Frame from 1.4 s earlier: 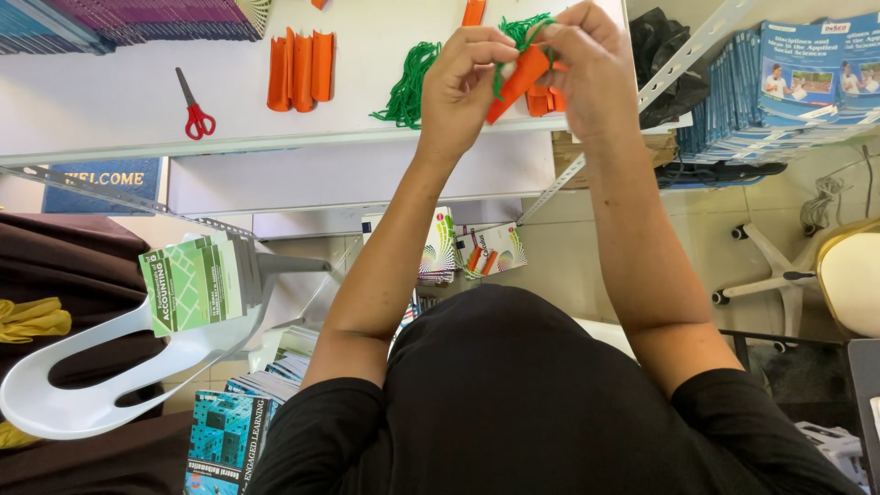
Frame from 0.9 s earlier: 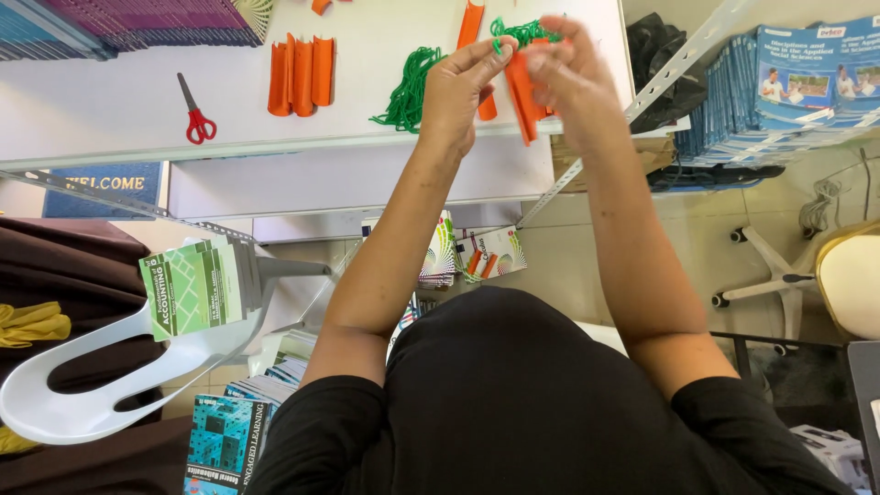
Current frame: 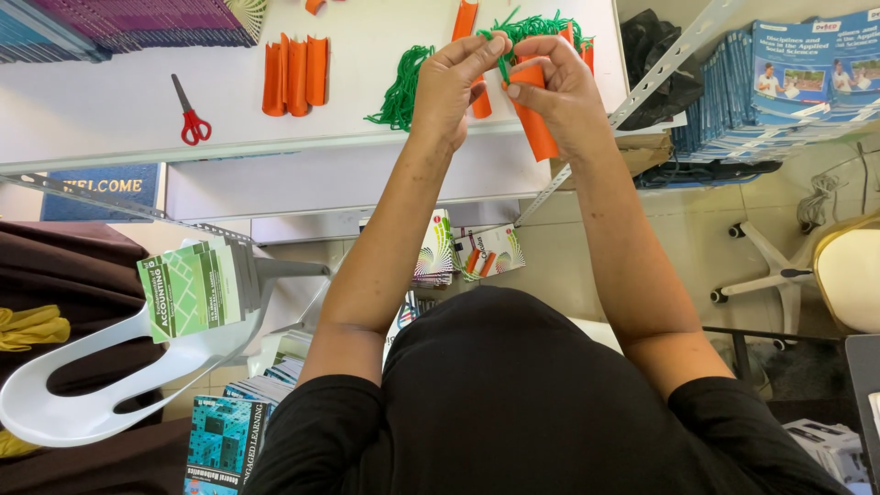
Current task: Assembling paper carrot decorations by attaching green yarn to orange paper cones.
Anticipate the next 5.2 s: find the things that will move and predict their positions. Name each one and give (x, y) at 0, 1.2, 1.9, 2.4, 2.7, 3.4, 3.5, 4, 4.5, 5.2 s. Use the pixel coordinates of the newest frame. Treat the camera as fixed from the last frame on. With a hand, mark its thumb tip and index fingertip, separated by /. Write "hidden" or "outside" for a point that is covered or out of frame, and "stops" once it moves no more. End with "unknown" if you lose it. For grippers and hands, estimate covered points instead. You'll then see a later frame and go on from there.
orange paper piece with green yarn tie: (533, 115) (524, 122) (518, 118) (511, 122) (512, 128) (514, 120) (514, 120) (507, 96) (509, 99) (521, 56)
left hand: (497, 44)/(500, 41) (520, 89)/(518, 89) (521, 82)/(520, 83) (517, 78)/(518, 77) (518, 81)/(516, 82) (523, 68)/(524, 71) (524, 69)/(523, 73) (494, 46)/(499, 54) (497, 54)/(497, 68) (465, 95)/(468, 102)
right hand: (508, 90)/(520, 54) (536, 65)/(554, 59) (540, 53)/(560, 48) (534, 54)/(558, 51) (533, 52)/(559, 46) (538, 42)/(561, 44) (541, 42)/(563, 43) (506, 96)/(511, 83) (513, 114)/(513, 112) (521, 72)/(537, 55)

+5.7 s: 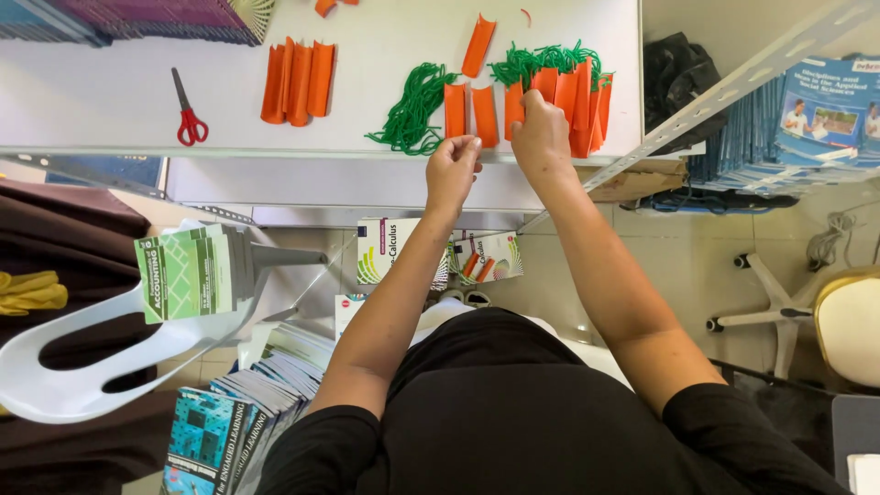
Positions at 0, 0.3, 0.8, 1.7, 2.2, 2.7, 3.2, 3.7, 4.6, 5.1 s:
green yarn strand: hidden hidden hidden (430, 54) (392, 47) (404, 42) (418, 55) (437, 73) (515, 85) (533, 134)
left hand: (477, 139)/(476, 140) (468, 144)/(467, 149) (427, 89)/(428, 85) (422, 58)/(425, 57) (392, 45)/(395, 49) (402, 29)/(407, 29) unknown
right hand: (519, 123)/(527, 102) (519, 127)/(529, 108) (482, 119)/(492, 112) (442, 69)/(448, 62) (433, 51)/(434, 54) (407, 68)/(407, 73) (430, 75)/(429, 57) (436, 40)/(422, 53) (523, 96)/(525, 95) (560, 101)/(540, 108)

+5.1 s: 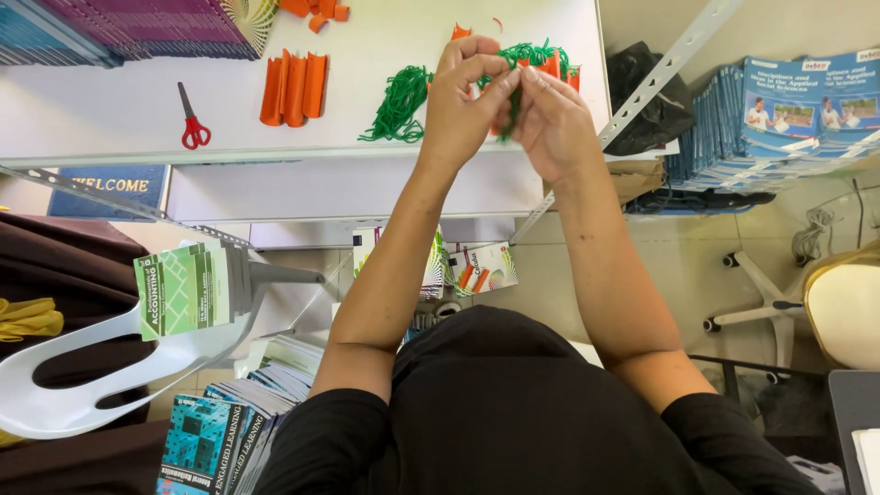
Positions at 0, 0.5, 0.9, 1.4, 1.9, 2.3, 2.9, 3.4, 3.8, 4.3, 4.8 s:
curled orange paper piece: (485, 108) (485, 108) (485, 108) (485, 108) (475, 89) (499, 87) (509, 59) (516, 76) (519, 77) (518, 96) (518, 96)
green yarn strand: (513, 104) (515, 120) (526, 103) (529, 119) (527, 122) (514, 64) (515, 75) (544, 163) (551, 97) (547, 66) (533, 63)
left hand: (513, 76)/(509, 75) (514, 67)/(518, 61) (509, 51)/(516, 46) (462, 91)/(454, 86) (464, 84)/(456, 85) (484, 77)/(483, 68) (495, 82)/(501, 54) (506, 86)/(506, 80) (507, 87)/(505, 77) (514, 95)/(508, 46) (515, 91)/(512, 68)
right hand: (535, 69)/(517, 78) (532, 78)/(531, 94) (532, 50)/(529, 65) (529, 75)/(532, 84) (521, 85)/(520, 90) (520, 63)/(515, 68) (526, 74)/(525, 80) (523, 90)/(523, 93) (528, 88)/(532, 89) (538, 60)/(543, 59) (532, 64)/(537, 55)

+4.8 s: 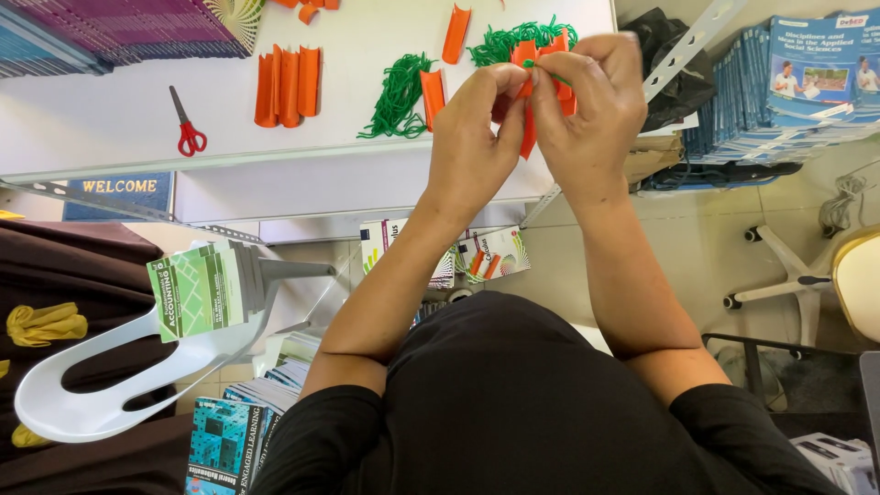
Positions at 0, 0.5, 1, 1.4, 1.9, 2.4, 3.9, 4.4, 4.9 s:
curled orange paper piece: (527, 99) (553, 112) (559, 117) (561, 99) (520, 105) (506, 105) (523, 128) stops
green yarn strand: (542, 69) (584, 88) (585, 91) (551, 73) (522, 67) (523, 85) (548, 99) (551, 98) (572, 86)
left hand: (523, 97)/(520, 74) (536, 89)/(540, 60) (538, 83)/(543, 76) (504, 58)/(512, 57) (465, 27)/(479, 33) (467, 30)/(478, 34) (497, 59)/(504, 63) (542, 87)/(533, 49) (549, 90)/(538, 23)
right hand: (541, 70)/(546, 62) (560, 76)/(567, 72) (562, 86)/(571, 82) (569, 85)/(574, 76) (568, 89)/(565, 78) (568, 125)/(557, 98) (594, 68)/(574, 70) (570, 85)/(563, 69) (556, 94)/(573, 80)

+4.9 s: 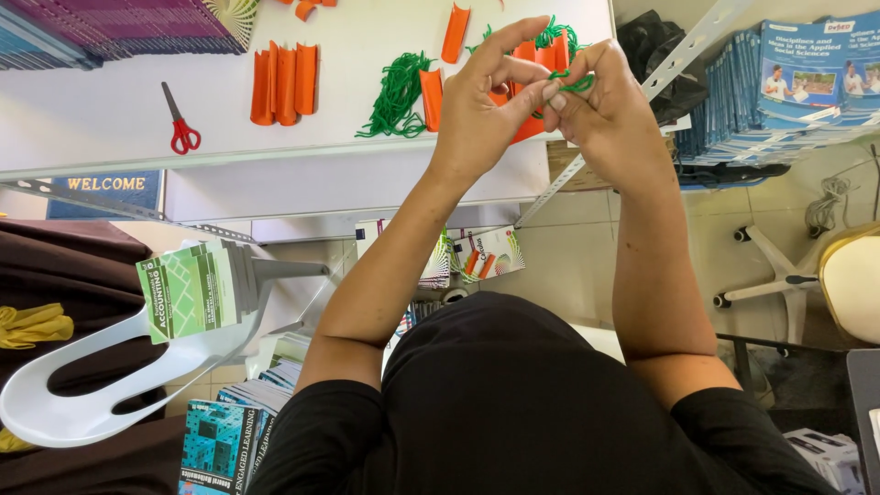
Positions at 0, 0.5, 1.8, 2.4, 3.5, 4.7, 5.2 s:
curled orange paper piece: (528, 125) (530, 115) (557, 139) (519, 127) (538, 149) (524, 123) (530, 111)
green yarn strand: (572, 84) (546, 93) (577, 87) (536, 90) (519, 103) (542, 92) (553, 88)
left hand: (549, 88)/(538, 21) (507, 67)/(510, 50) (568, 104)/(574, 79) (539, 71)/(539, 74) (522, 85)/(517, 84) (525, 76)/(534, 54) (490, 69)/(477, 28)
right hand: (555, 92)/(573, 79) (593, 73)/(571, 65) (586, 88)/(612, 70) (539, 127)/(542, 79) (535, 153)/(529, 100) (559, 92)/(566, 75) (601, 87)/(596, 77)

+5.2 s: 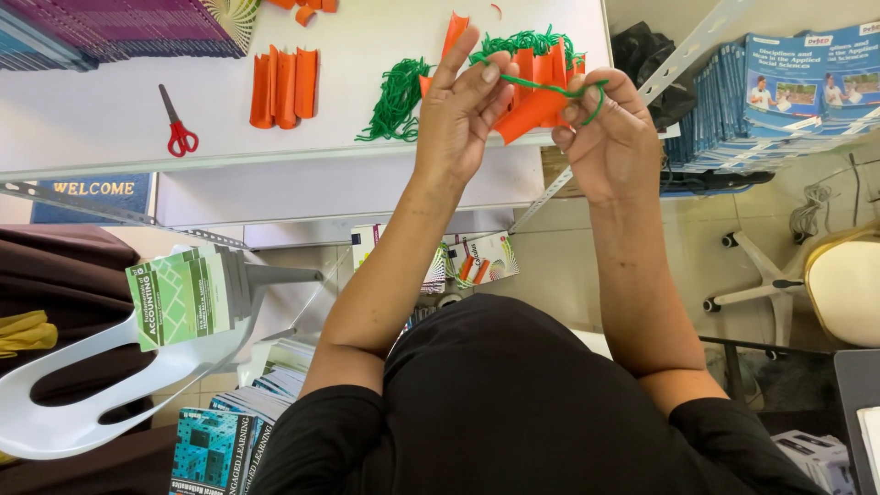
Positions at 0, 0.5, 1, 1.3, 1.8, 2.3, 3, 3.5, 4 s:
curled orange paper piece: (531, 113) (532, 98) (529, 89) (531, 77) (527, 139) (514, 169) (521, 102) (516, 143) (502, 158)
green yarn strand: (553, 89) (551, 69) (542, 55) (539, 52) (532, 103) (526, 142) (535, 65) (528, 83) (542, 92)
left hand: (491, 70)/(477, 30) (475, 66)/(474, 51) (472, 55)/(470, 45) (470, 53)/(470, 47) (475, 99)/(473, 94) (476, 125)/(479, 121) (468, 52)/(457, 28) (518, 69)/(512, 28) (537, 92)/(528, 10)
right hand: (601, 89)/(595, 79) (616, 77)/(608, 71) (612, 56)/(604, 57) (607, 46)/(597, 49) (607, 94)/(599, 100) (583, 128)/(575, 129) (611, 53)/(603, 56) (549, 70)/(540, 66) (549, 87)/(535, 83)

